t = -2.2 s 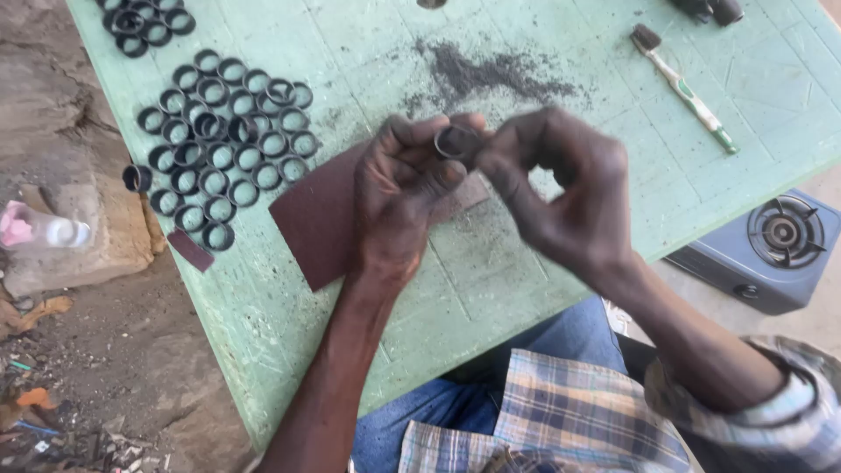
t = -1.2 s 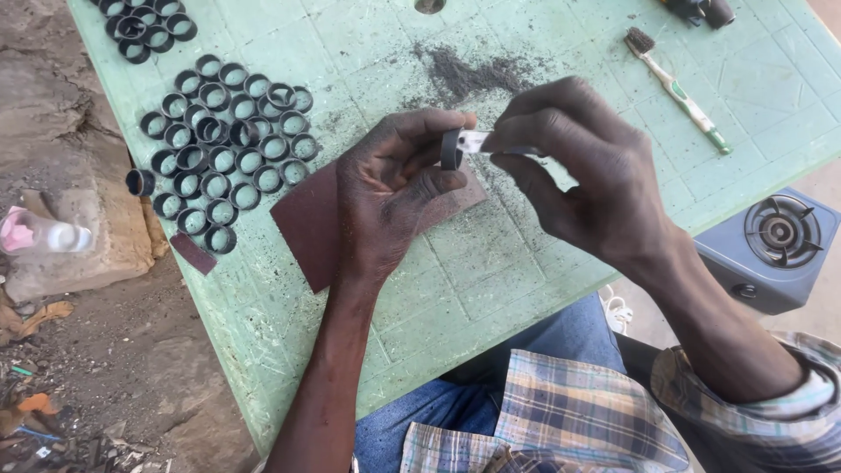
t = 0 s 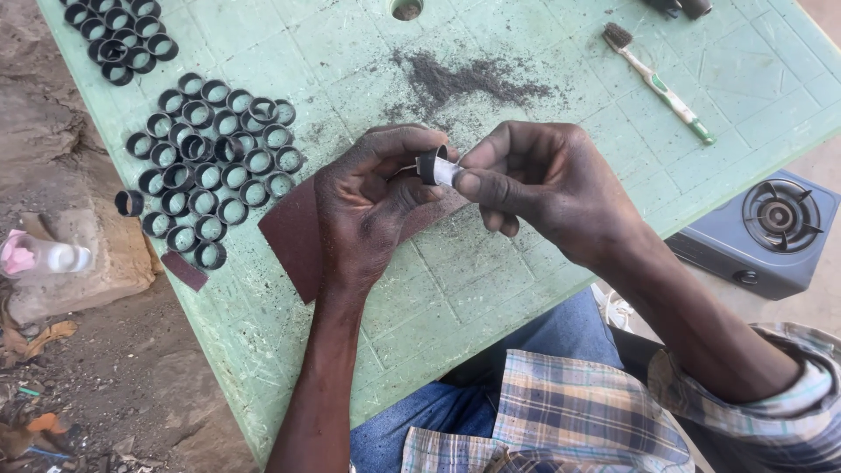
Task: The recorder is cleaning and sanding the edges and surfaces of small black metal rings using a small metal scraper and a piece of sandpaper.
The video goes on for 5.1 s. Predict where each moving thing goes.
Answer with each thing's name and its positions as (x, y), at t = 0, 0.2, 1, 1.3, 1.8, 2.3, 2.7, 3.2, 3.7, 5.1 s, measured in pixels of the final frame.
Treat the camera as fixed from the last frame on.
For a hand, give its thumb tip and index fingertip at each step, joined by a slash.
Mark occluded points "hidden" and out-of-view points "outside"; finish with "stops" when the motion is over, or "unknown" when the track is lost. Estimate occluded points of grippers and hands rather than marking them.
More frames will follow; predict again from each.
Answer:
small black metal ring: (431, 166) (437, 162) (420, 159) (417, 160) (426, 165) (436, 170) (426, 168) (439, 161) (410, 158) (405, 161)
small flat metal scraper blade: (448, 172) (460, 153) (450, 162) (458, 156) (445, 172) (459, 158) (452, 175) (433, 174) (425, 186) (427, 188)
left hand: (442, 183)/(433, 141) (448, 184)/(438, 138) (432, 180)/(407, 139) (424, 178)/(400, 144) (434, 183)/(425, 147) (444, 188)/(437, 152) (432, 183)/(420, 145) (433, 184)/(432, 141) (413, 183)/(395, 137) (394, 182)/(398, 137)
right hand: (469, 187)/(472, 184) (481, 156)/(492, 163) (478, 171)/(485, 180) (485, 174)/(499, 165) (460, 190)/(466, 189) (476, 165)/(490, 170) (478, 192)/(477, 199) (458, 187)/(464, 175) (441, 222)/(448, 207) (453, 199)/(456, 197)

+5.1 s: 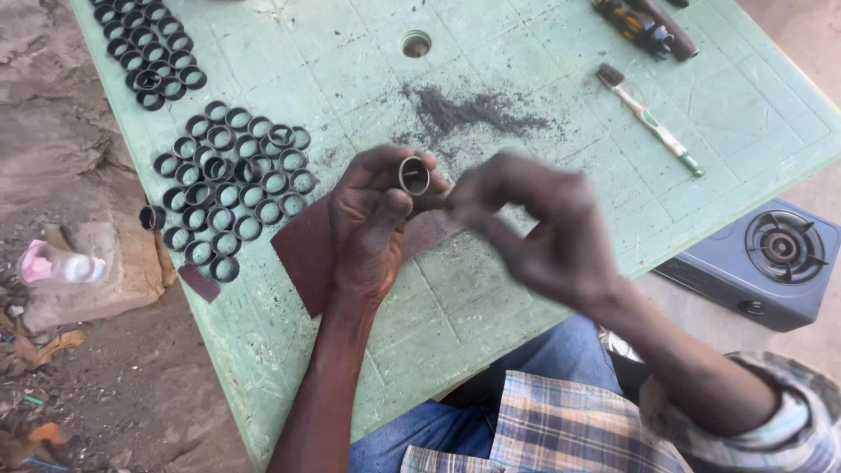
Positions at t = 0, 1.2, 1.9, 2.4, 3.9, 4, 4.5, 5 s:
small black metal ring: (414, 176) (429, 176) (442, 181) (438, 180) (433, 183) (438, 187) (440, 200) (440, 203)
small flat metal scraper blade: (434, 201) (468, 163) (488, 146) (462, 189) (464, 173) (451, 193) (452, 185) (461, 193)
left hand: (404, 195)/(408, 154) (435, 198)/(425, 155) (439, 190)/(443, 167) (450, 198)/(440, 161) (412, 179)/(436, 171) (420, 183)/(441, 174) (418, 173)/(448, 212) (419, 176)/(443, 208)
right hand: (457, 212)/(460, 210) (485, 188)/(491, 182) (513, 149)/(518, 157) (491, 184)/(484, 228) (484, 192)/(488, 198) (477, 204)/(483, 218) (473, 182)/(473, 187) (481, 207)/(471, 210)

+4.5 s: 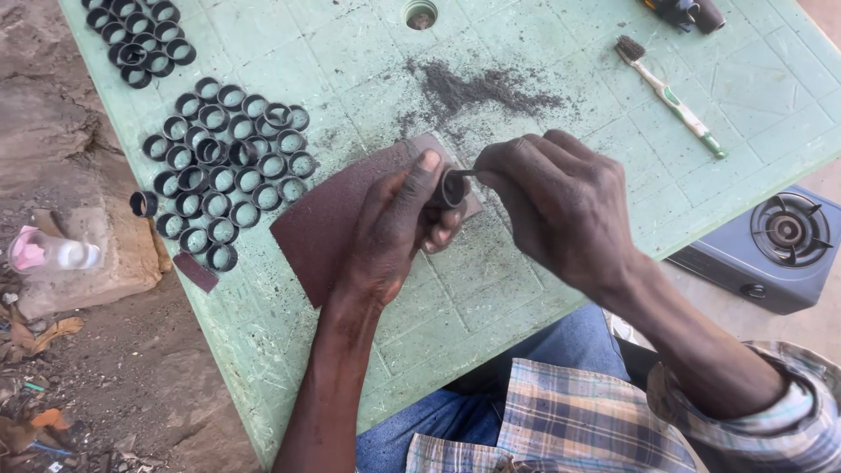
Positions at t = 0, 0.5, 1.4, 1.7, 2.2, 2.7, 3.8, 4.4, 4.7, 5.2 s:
small black metal ring: (451, 188) (450, 191) (441, 183) (439, 169) (453, 186) (458, 188) hidden hidden hidden hidden
small flat metal scraper blade: (464, 172) (472, 181) (463, 192) (480, 163) (467, 195) (489, 180) (559, 171) (561, 170) (555, 163) (555, 173)
small black metal ring: (277, 114) (277, 114) (277, 114) (277, 114) (277, 114) (277, 114) (277, 114) (277, 114) (277, 114) (279, 143)
left hand: (428, 159)/(458, 201) (429, 162)/(454, 196) (450, 198)/(444, 171) (447, 192)/(432, 141) (452, 194)/(443, 173) (463, 203)/(461, 179) (110, 47)/outside (150, 78)/(128, 28) (272, 140)/(258, 90) (281, 177)/(246, 139)
right hand: (487, 168)/(486, 174) (494, 196)/(484, 199) (484, 198)/(476, 206) (516, 170)/(497, 162) (478, 201)/(487, 212) (505, 185)/(501, 186) (579, 181)/(576, 183) (582, 177)/(580, 179) (579, 168)/(570, 152) (581, 165)/(582, 147)

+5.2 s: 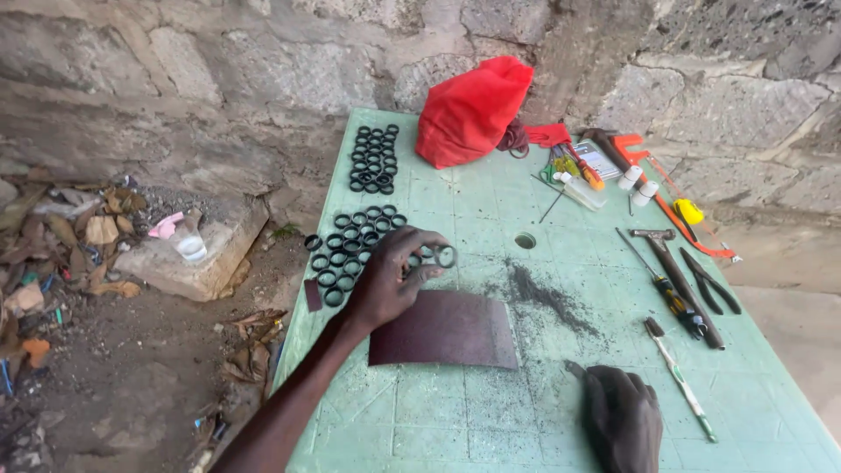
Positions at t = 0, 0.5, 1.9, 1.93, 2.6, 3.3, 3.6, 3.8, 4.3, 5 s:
small flat metal scraper blade: (576, 371) hidden (548, 354) stops
small black metal ring: (445, 256) (509, 333) hidden hidden (524, 326) (509, 341) (503, 342) (499, 347) hidden hidden
left hand: (440, 270)/(442, 245) (501, 361)/(508, 317) (481, 379)/(474, 309) (482, 379)/(473, 309) (479, 375)/(473, 303) (476, 338)/(473, 302) stops
right hand: (591, 380)/(595, 370) (528, 323)/(513, 336) (491, 329)/(491, 317) (493, 323)/(492, 312) (540, 323)/(524, 309) (506, 349)/(505, 324) (507, 347)/(509, 327) (498, 349)/(501, 345) (499, 364)/(497, 352) (493, 332)/(494, 317)

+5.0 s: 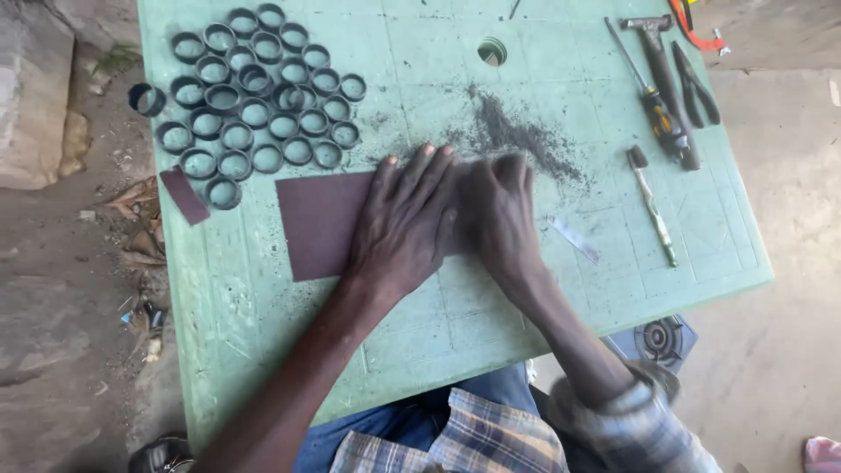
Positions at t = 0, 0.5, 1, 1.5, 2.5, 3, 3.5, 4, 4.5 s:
right hand: (473, 193)/(473, 173) (487, 250)/(481, 240) (459, 187)/(462, 158) (473, 200)/(468, 190) (463, 196)/(461, 177) (467, 239)/(471, 216) (467, 237)/(470, 221) (463, 176)/(464, 164) (478, 216)/(474, 198)

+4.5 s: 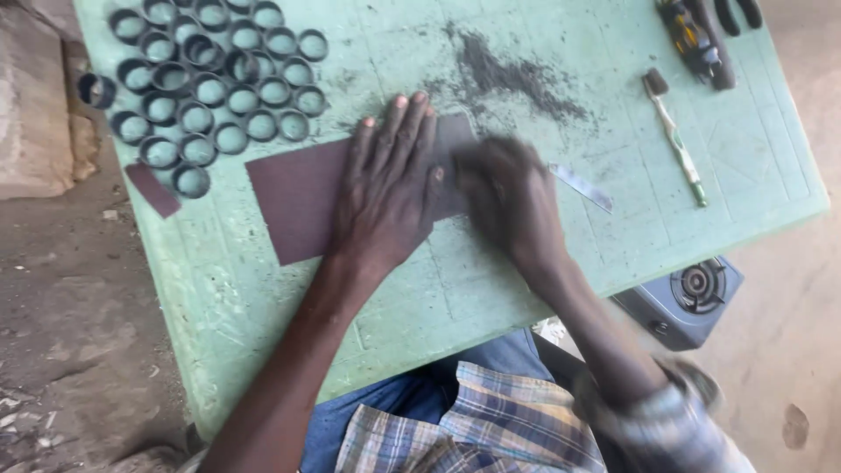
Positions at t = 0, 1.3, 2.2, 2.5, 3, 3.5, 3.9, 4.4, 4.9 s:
small black metal ring: hidden hidden hidden hidden hidden (512, 154) (512, 154) (517, 140) (475, 158)
left hand: (437, 172)/(424, 109) (441, 171)/(428, 111) (441, 166)/(429, 102) (440, 161)/(428, 96) (441, 158)/(426, 92) (439, 160)/(429, 93) (447, 154)/(434, 87) stops
right hand: (468, 176)/(461, 156) (466, 155)/(457, 129) (488, 167)/(485, 130) (474, 127)/(482, 89) (496, 110)/(509, 57) (562, 112)/(581, 68) (580, 128)/(580, 117) (539, 149)/(533, 131) (495, 155)/(486, 149)

